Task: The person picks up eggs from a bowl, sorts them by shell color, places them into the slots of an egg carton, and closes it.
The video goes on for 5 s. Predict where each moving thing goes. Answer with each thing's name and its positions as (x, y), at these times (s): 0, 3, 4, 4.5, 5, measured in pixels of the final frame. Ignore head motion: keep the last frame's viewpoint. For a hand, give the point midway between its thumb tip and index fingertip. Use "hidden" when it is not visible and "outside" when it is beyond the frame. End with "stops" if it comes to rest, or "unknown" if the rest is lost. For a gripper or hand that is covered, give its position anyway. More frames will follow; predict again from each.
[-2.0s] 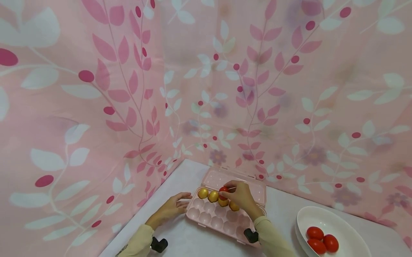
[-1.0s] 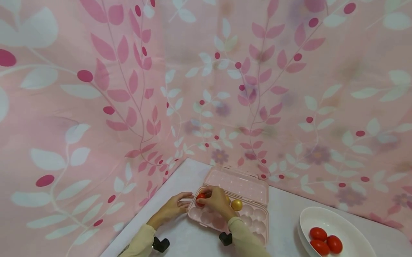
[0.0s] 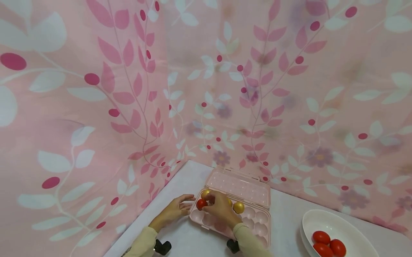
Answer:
red egg: (338, 248) hidden hidden hidden (326, 222)

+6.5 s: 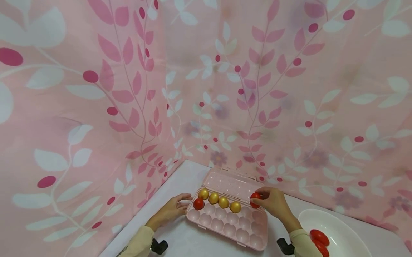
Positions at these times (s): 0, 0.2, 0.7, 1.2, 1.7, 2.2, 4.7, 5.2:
red egg: (256, 201) (249, 199) (230, 199) (217, 201) (211, 205) (210, 207) stops
right hand: (253, 198) (246, 197) (226, 198) (214, 199) (207, 204) (205, 207) (311, 231) (312, 237)

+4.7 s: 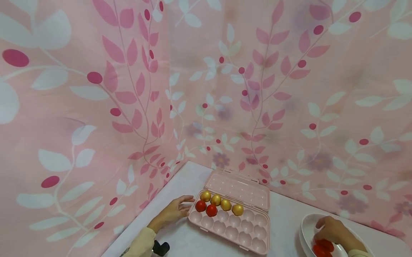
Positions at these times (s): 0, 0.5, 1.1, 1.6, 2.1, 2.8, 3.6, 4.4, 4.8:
red egg: (324, 243) (324, 244) (322, 236) (310, 218) (281, 208) (249, 206) (229, 210) (223, 215) (222, 215)
right hand: (315, 235) (315, 241) (314, 234) (304, 217) (276, 207) (244, 206) (225, 210) (219, 214) (219, 215)

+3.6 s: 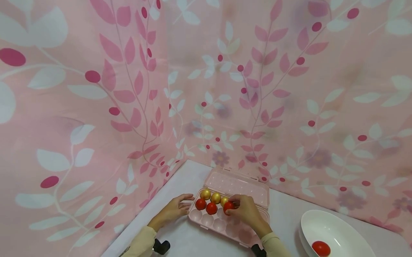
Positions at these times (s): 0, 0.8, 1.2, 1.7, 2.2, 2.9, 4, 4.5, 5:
red egg: (321, 248) (321, 248) (321, 248) (321, 248) (321, 248) (321, 248) (319, 245) (318, 233) (305, 214)
right hand: (225, 208) (219, 212) (219, 213) (231, 205) (273, 196) (313, 230) (317, 250) (312, 235) (301, 215)

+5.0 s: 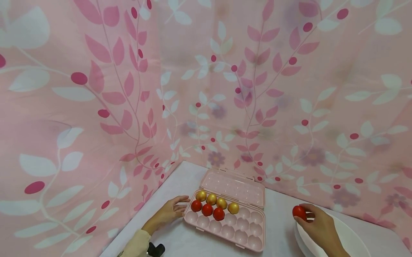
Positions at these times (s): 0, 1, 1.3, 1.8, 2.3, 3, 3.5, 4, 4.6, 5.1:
red egg: (299, 213) (253, 207) (243, 210) (233, 215) (232, 216) stops
left hand: (185, 207) (185, 206) (185, 206) (185, 206) (185, 206) (185, 206) (188, 201) (199, 179) stops
right hand: (296, 214) (251, 209) (241, 212) (231, 217) (229, 218) (228, 220) (241, 205) (259, 185) (261, 196) (261, 197)

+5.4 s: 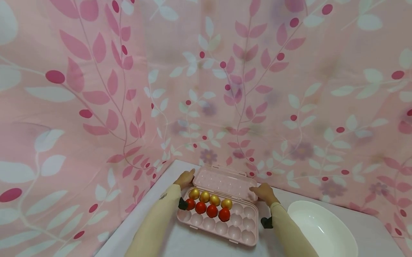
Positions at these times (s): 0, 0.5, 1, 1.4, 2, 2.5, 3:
pink plastic egg carton: (221, 203) (221, 202) (220, 201) (218, 206) (216, 219) (217, 221) hidden
left hand: (194, 176) (193, 173) (188, 173) (182, 178) (184, 196) (191, 221) unknown
right hand: (253, 193) (253, 189) (257, 186) (259, 193) (253, 213) (237, 229) unknown

